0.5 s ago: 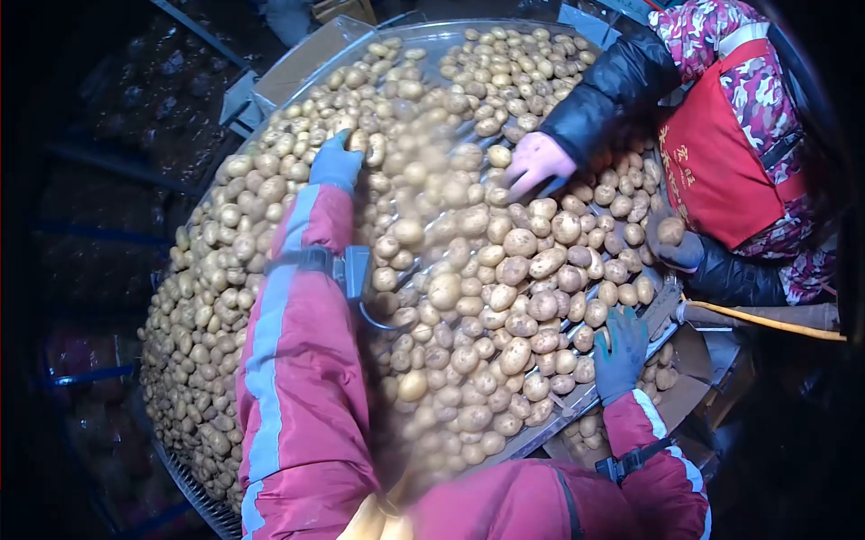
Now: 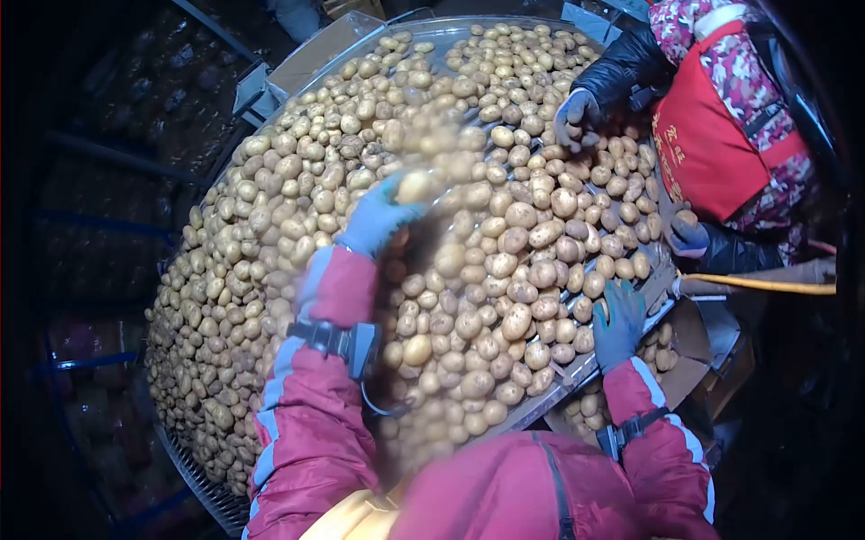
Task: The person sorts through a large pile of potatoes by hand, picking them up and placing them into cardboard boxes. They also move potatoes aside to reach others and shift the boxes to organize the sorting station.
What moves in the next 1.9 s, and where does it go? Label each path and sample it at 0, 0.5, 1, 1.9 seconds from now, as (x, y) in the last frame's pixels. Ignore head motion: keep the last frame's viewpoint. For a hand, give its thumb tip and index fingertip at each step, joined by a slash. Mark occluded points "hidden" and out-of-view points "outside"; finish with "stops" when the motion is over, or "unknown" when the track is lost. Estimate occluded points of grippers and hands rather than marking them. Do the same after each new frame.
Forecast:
pale yellow oval potato: (415, 186) (494, 335) (625, 422) (658, 456)
left hand: (424, 208)/(417, 172) (505, 366)/(495, 311) (613, 445)/(624, 408) (666, 462)/(656, 453)
right hand: (599, 307)/(609, 287) (599, 325)/(603, 309) (615, 427)/(613, 408) (646, 463)/(669, 441)

